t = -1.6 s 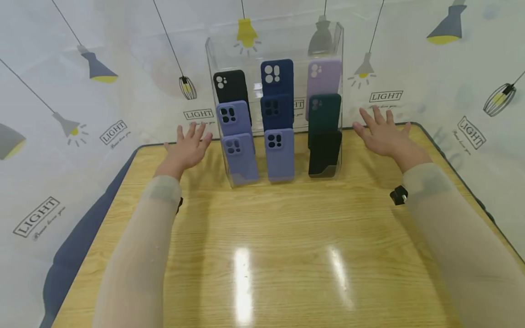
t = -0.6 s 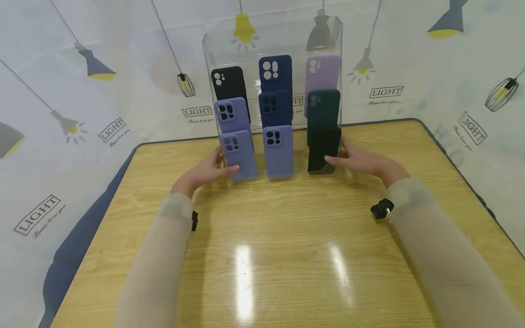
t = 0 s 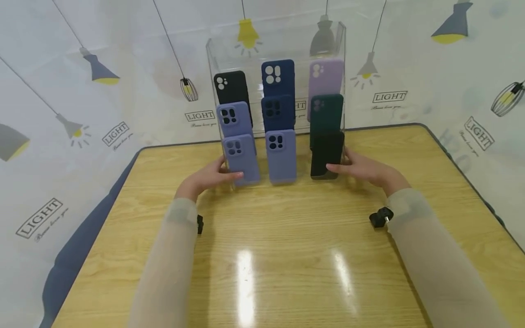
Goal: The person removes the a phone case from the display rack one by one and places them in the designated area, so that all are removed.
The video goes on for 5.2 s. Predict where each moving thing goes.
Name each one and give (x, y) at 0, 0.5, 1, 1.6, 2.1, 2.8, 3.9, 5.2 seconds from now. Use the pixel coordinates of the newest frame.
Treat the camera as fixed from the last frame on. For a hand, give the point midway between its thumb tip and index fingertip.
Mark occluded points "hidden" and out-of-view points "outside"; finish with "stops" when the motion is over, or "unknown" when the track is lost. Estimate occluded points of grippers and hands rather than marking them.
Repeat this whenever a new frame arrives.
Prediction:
black phone case: (327, 155) (327, 155) (327, 155) (327, 155) (327, 155) (327, 155) (318, 157) (280, 160)
right hand: (332, 154) (331, 155) (332, 154) (329, 153) (330, 153) (337, 143) (324, 144) (292, 147)

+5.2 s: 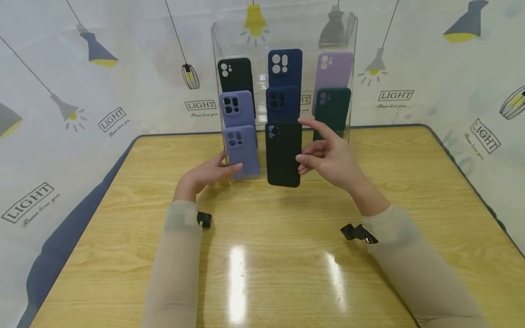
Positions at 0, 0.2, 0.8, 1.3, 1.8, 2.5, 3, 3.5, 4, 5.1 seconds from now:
black phone case: (284, 154) (264, 180) (234, 216) (228, 213) stops
right hand: (297, 141) (275, 162) (247, 197) (242, 196) (243, 199) (244, 198) (253, 168) (283, 118) (291, 136) (290, 134)

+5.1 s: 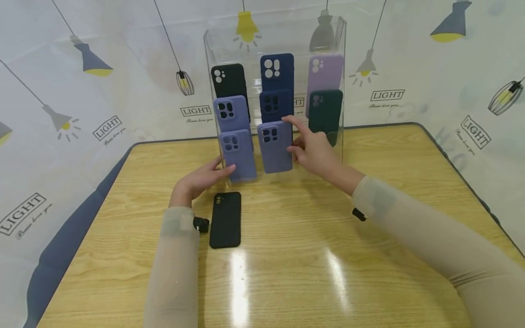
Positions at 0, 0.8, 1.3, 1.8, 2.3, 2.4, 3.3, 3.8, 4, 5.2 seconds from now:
periwinkle phone case: (276, 147) (262, 190) (260, 215) stops
right hand: (285, 136) (272, 170) (269, 194) (268, 195) (267, 195) (267, 195) (266, 190) (257, 169) (252, 154) (247, 150)

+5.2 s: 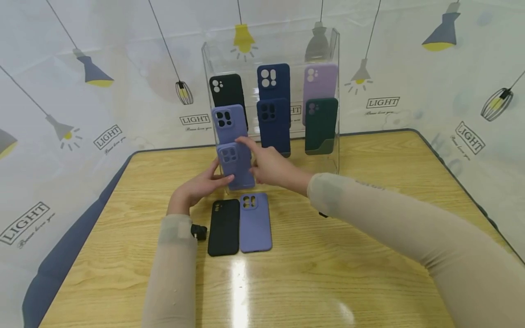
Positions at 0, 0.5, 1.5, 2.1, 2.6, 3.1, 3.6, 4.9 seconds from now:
periwinkle phone case: (236, 166) (236, 167) (236, 166) (237, 154) (255, 155) (273, 174) (285, 195) (286, 217)
right hand: (245, 156) (247, 157) (245, 155) (248, 142) (268, 144) (283, 159) (295, 176) (294, 197)

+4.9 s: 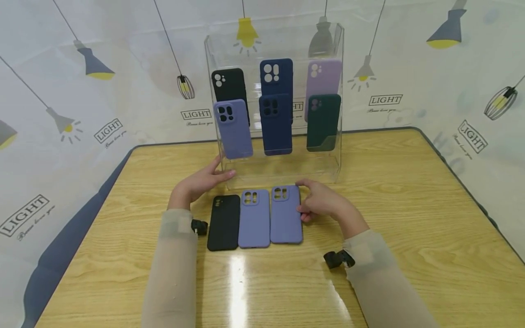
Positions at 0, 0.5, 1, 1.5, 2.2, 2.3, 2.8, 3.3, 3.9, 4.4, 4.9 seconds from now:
dark green phone case: (323, 123) (323, 123) (323, 123) (323, 123) (323, 123) (323, 123) (323, 123) (323, 123) (322, 123) (315, 125) (312, 126)
right hand: (295, 194) (294, 195) (295, 197) (294, 198) (297, 189) (298, 185) (302, 154) (331, 101) (327, 105) (320, 111) (320, 114)

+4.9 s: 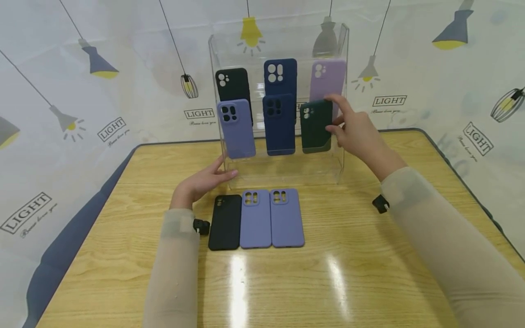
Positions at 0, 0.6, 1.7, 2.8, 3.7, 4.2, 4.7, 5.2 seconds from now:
dark green phone case: (316, 127) (317, 114) (320, 150) (323, 210) (318, 217) stops
right hand: (323, 115) (328, 103) (330, 135) (327, 190) (321, 198) stops

